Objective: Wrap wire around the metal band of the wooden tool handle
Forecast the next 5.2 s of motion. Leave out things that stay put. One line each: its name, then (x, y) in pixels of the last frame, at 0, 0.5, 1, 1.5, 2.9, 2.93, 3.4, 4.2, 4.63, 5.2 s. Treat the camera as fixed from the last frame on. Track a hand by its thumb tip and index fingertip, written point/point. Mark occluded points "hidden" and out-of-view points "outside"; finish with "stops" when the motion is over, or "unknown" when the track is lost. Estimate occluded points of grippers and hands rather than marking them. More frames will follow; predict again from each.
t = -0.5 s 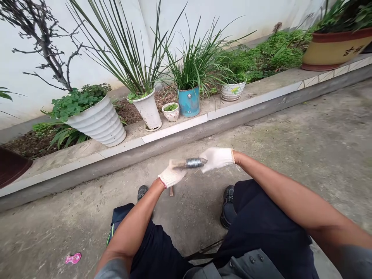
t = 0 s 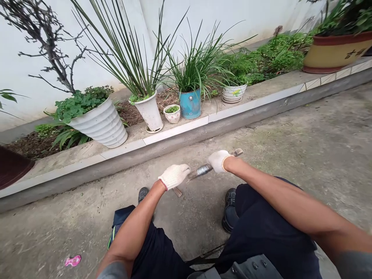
wooden stick with silver wire coil: (206, 168) (197, 155) (204, 169) (196, 153) (201, 155) (202, 156) (201, 177) (199, 169) (194, 157) (202, 173)
left hand: (189, 171)/(189, 174) (189, 168)/(187, 177) (188, 173)/(186, 179) (187, 166)/(189, 173) (195, 175)/(193, 181) (194, 175)/(192, 182) (192, 175)/(190, 180) (185, 168)/(185, 173) (188, 168)/(189, 175) (188, 172)/(188, 178)
right hand: (218, 171)/(215, 169) (198, 164)/(204, 161) (215, 171)/(212, 169) (197, 163)/(202, 160) (210, 157)/(208, 156) (211, 159)/(209, 158) (213, 183)/(212, 178) (210, 169)/(208, 170) (198, 166)/(203, 162) (213, 170)/(210, 171)

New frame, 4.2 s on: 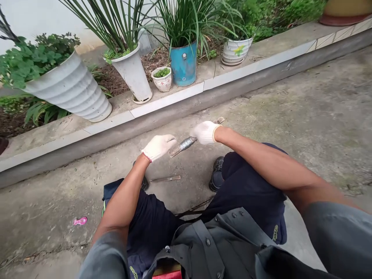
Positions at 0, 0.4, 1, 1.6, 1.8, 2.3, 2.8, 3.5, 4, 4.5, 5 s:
wooden stick with silver wire coil: (190, 141) (184, 128) (193, 144) (192, 122) (195, 138) (185, 124) (198, 149) (194, 130) (188, 141) (193, 131) (185, 135)
left hand: (176, 141)/(176, 146) (179, 140)/(179, 147) (178, 145)/(178, 150) (181, 148)/(183, 152) (177, 146)/(177, 152) (182, 145)/(182, 152) (177, 146)/(175, 153) (181, 147)/(179, 154) (180, 146)/(179, 151) (180, 145)/(180, 151) (180, 142)/(178, 149)
right hand: (201, 140)/(199, 141) (189, 137)/(194, 134) (204, 141)/(201, 142) (200, 126)/(198, 124) (204, 135)/(203, 135) (189, 134)/(193, 129) (210, 145)/(207, 146) (204, 130)/(202, 130) (196, 146)/(197, 144) (200, 128)/(201, 129) (191, 140)/(192, 138)

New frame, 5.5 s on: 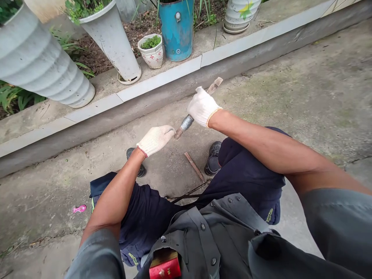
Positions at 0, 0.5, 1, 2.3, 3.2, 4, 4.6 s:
wooden stick with silver wire coil: (189, 120) (177, 109) (186, 126) (177, 107) (179, 105) (179, 107) (186, 127)
left hand: (173, 131)/(172, 139) (179, 131)/(181, 138) (169, 129)/(166, 138) (177, 130)/(180, 138) (179, 133)/(180, 142) (177, 131)/(178, 141) (167, 128)/(165, 134)
right hand: (196, 111)/(197, 112) (183, 112)/(185, 111) (191, 116)/(191, 117) (184, 107)/(184, 108) (189, 105)/(188, 106) (191, 108)/(188, 109) (197, 122)/(193, 125)

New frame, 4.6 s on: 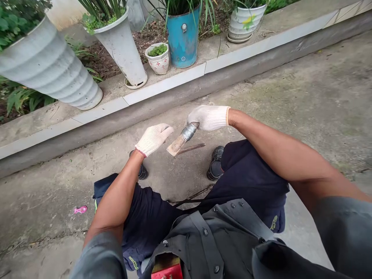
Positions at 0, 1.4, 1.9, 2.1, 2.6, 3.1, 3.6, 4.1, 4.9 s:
wooden stick with silver wire coil: (190, 130) (196, 123) (182, 118) (190, 107) (188, 135) (196, 118) (196, 129) (195, 141) (198, 133)
left hand: (172, 131)/(169, 137) (173, 133)/(169, 140) (175, 130)/(177, 136) (174, 132)/(174, 139) (175, 135)/(176, 139) (172, 132)/(171, 139) (174, 132)/(173, 141) stops
right hand: (201, 126)/(196, 129) (203, 117)/(206, 118) (191, 125)/(192, 121) (201, 109)/(199, 109) (199, 137)/(199, 135) (204, 119)/(205, 119) unknown

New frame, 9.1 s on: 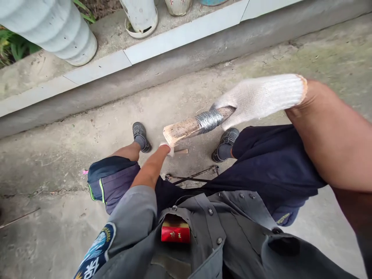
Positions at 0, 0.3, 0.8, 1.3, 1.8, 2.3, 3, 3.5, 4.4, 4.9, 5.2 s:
wooden stick with silver wire coil: (213, 119) (200, 83) (185, 104) (179, 112) stops
plain flat wooden stick: (179, 152) (172, 157) (177, 163) (183, 173) (190, 163) (187, 171) (177, 154) (176, 143) (184, 139) (187, 99) (192, 150)
left hand: (182, 149)/(178, 145) (183, 159)/(180, 155) unknown
right hand: (221, 128)/(225, 121) (214, 112)/(222, 108) unknown

